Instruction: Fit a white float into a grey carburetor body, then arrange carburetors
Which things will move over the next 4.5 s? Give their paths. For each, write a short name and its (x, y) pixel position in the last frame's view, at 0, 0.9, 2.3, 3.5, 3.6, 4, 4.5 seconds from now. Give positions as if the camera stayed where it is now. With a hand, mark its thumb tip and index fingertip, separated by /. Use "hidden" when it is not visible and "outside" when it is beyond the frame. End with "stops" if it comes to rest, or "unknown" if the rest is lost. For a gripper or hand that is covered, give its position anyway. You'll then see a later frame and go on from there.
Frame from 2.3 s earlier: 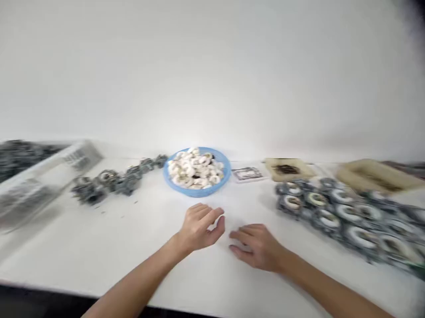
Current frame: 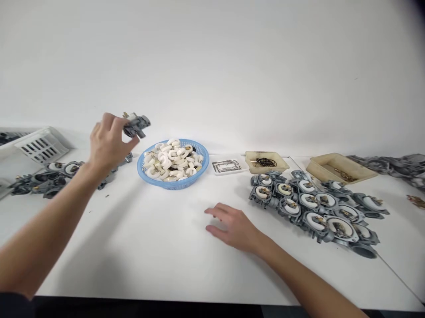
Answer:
grey carburetor with white float: (135, 125) (210, 208) (198, 220) stops
left hand: (138, 136)/(132, 123) (208, 233)/(206, 192) (199, 207)/(209, 214) (201, 217)/(203, 206) (202, 217)/(205, 209) (203, 215)/(205, 212) (204, 219)/(204, 211)
right hand: (210, 226)/(206, 214) (210, 220)/(214, 200) (212, 207)/(210, 210) (221, 221)/(216, 225) (221, 220)/(217, 224) (221, 218)/(216, 221) (215, 225)/(213, 229)

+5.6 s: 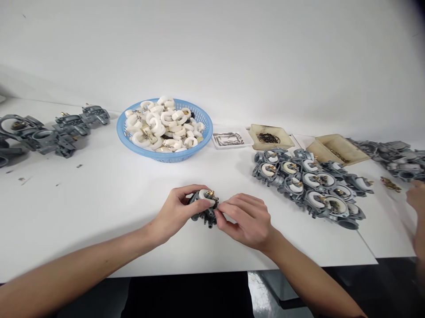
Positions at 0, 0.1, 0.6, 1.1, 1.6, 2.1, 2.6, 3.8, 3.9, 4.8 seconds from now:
left hand: (213, 201)/(213, 197) (214, 202)/(214, 196) (209, 209)/(209, 190) (211, 203)/(206, 189) (213, 213)/(209, 195) (213, 212)/(209, 195) (212, 210)/(208, 195) (211, 209)/(210, 193) (210, 208)/(210, 192) (210, 219)/(210, 194)
right hand: (218, 209)/(218, 214) (220, 208)/(218, 211) (218, 213)/(223, 203) (223, 209)/(219, 205) (225, 217)/(222, 221) (224, 217)/(221, 223) (224, 215)/(220, 222) (220, 215)/(225, 204) (220, 215)/(224, 204) (221, 213)/(224, 198)

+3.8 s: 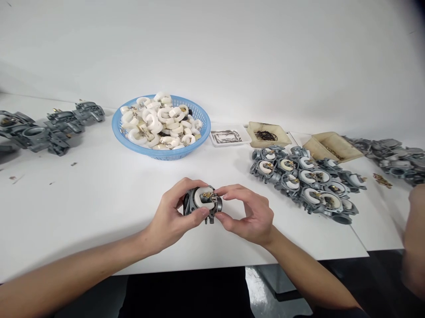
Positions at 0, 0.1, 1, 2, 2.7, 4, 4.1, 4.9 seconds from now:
left hand: (208, 206)/(207, 190) (208, 205)/(208, 190) (208, 215)/(208, 191) (206, 212)/(206, 191) (206, 206)/(206, 189) (216, 219)/(212, 190) (216, 218)/(212, 190) (216, 215)/(206, 182)
right hand: (218, 212)/(222, 201) (218, 212)/(222, 201) (219, 209)/(222, 195) (219, 213)/(225, 194) (218, 210)/(221, 194) (222, 207)/(224, 189) (222, 208)/(224, 189) (216, 228)/(209, 186)

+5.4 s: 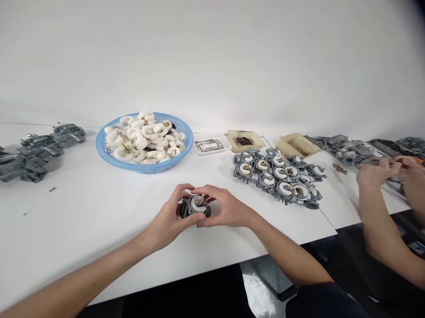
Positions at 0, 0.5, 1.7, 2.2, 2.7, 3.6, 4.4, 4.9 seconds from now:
grey carburetor with white float: (196, 206) (284, 152) (330, 186) (335, 189) (335, 189) hidden hidden hidden
left hand: (203, 213)/(194, 190) (200, 206)/(195, 192) (202, 225)/(206, 205) (197, 217)/(205, 207) (189, 206)/(193, 199) (189, 207)/(191, 201) outside unknown
right hand: (199, 228)/(189, 193) (280, 162)/(284, 141) (318, 183)/(325, 181) (211, 196)/(210, 188) (197, 209)/(201, 206) (198, 208)/(196, 202) (199, 211)/(198, 202) (200, 207)/(196, 197)

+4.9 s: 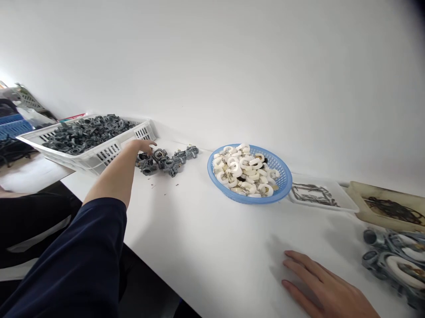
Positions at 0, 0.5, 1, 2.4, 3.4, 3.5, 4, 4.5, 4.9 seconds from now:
grey carburetor with white float: (143, 156) (147, 152) (172, 141) (203, 190) stops
grey carburetor with white float: (160, 156) (160, 156) (160, 156) (160, 156) (155, 145) (156, 137) (194, 169) (197, 172) (197, 173)
right hand: (290, 282)/(284, 261) (289, 267)/(285, 258) (293, 274)/(287, 266) (292, 293)/(283, 269) (289, 288)/(284, 265) (290, 288)/(284, 266) (293, 291)/(283, 267) stops

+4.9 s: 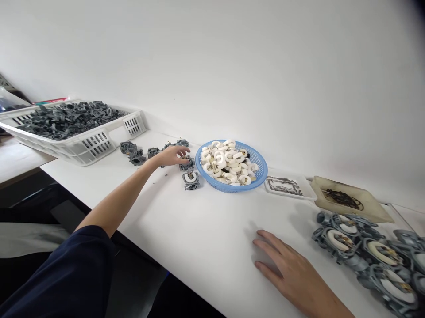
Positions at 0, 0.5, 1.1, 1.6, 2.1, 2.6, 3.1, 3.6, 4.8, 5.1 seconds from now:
grey carburetor with white float: (183, 143) (183, 143) (183, 143) (183, 143) (183, 143) (182, 144) (187, 146) (188, 148) stops
left hand: (189, 162)/(190, 152) (192, 159)/(190, 159) (190, 159)/(190, 160) (190, 158)/(190, 158) (180, 136)/(178, 133) (187, 144)/(181, 141) (188, 152)/(191, 143) (193, 155)/(190, 146) (185, 149)/(184, 149) (184, 149)/(184, 149)

